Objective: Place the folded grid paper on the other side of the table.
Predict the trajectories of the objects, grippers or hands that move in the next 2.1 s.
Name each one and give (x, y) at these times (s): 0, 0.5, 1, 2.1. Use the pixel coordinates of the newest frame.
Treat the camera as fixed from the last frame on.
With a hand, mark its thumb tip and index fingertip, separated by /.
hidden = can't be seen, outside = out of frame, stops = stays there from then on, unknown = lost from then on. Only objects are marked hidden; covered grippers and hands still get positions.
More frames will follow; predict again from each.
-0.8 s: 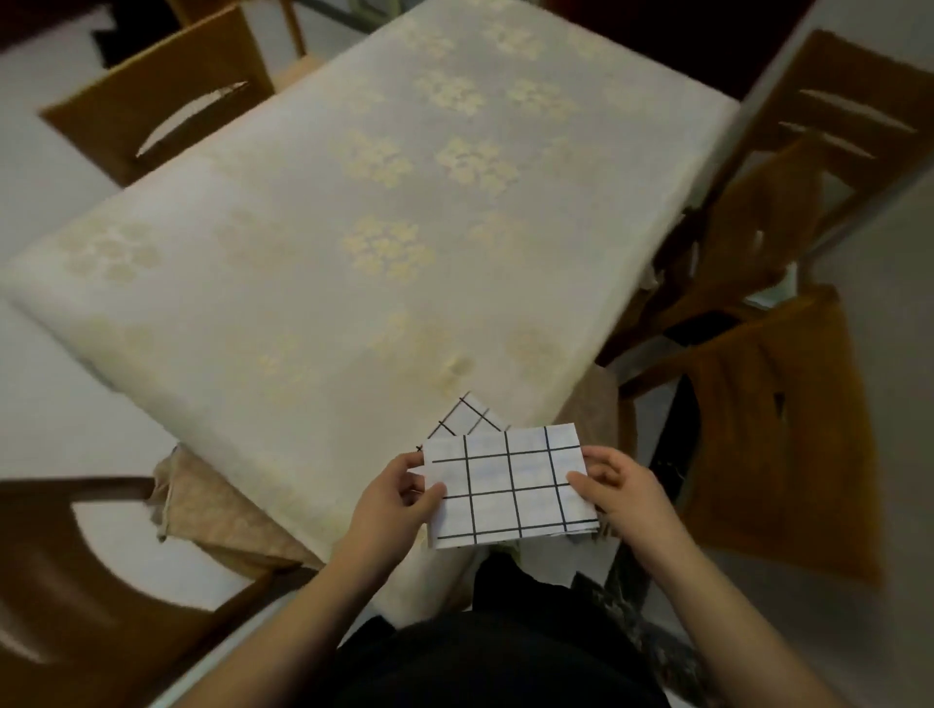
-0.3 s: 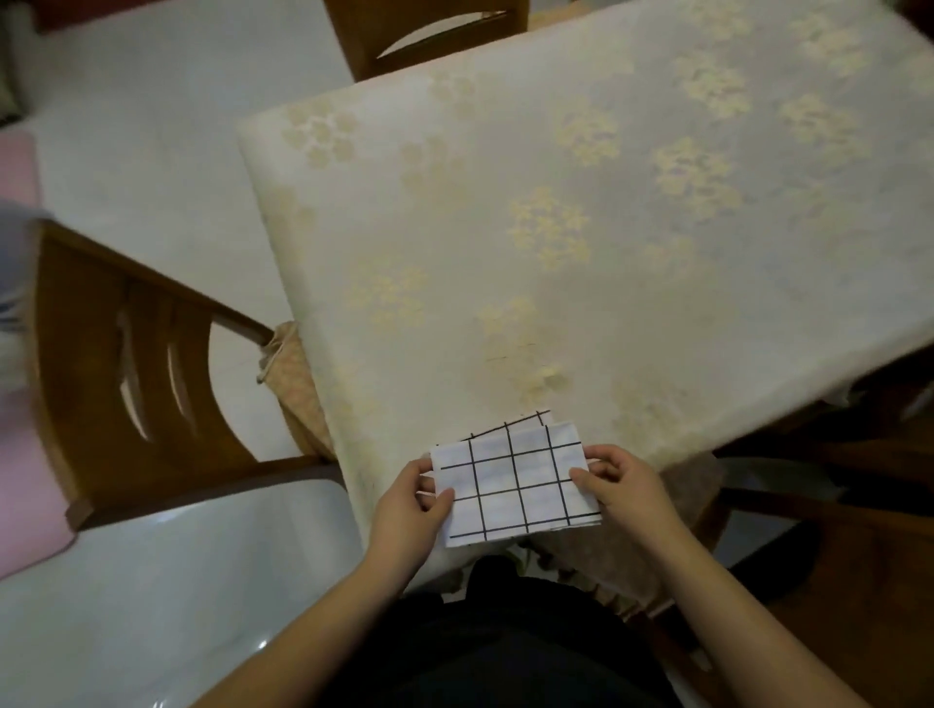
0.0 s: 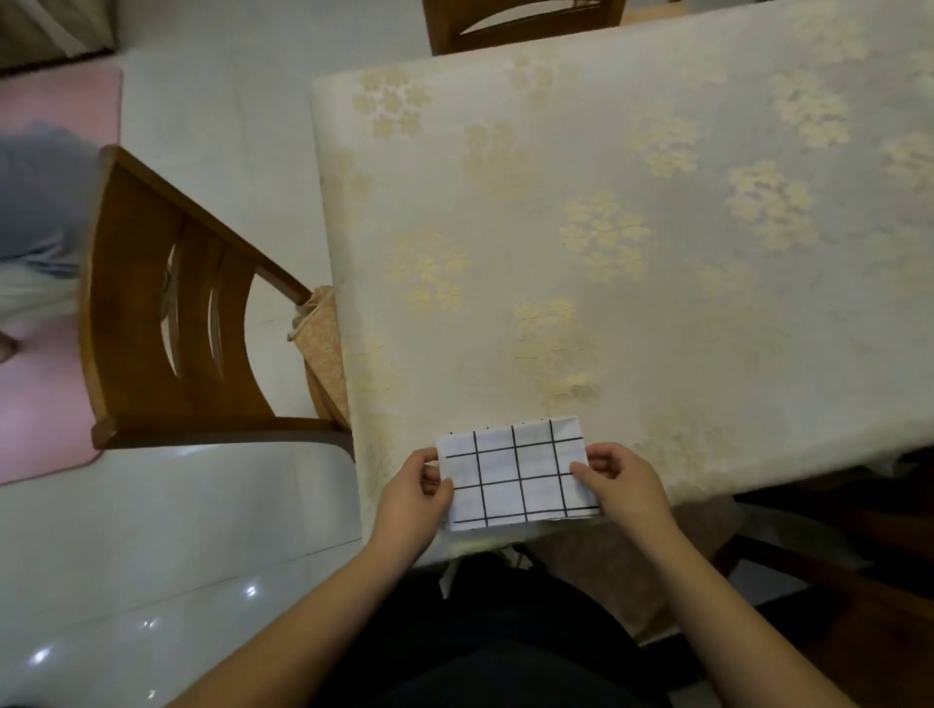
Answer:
left hand: (449, 477)/(448, 454) (448, 472)/(437, 442) (505, 483)/(498, 433) (489, 507)/(469, 421)
right hand: (573, 464)/(580, 457) (565, 461)/(574, 454) (527, 446)/(527, 424) (516, 462)/(528, 414)

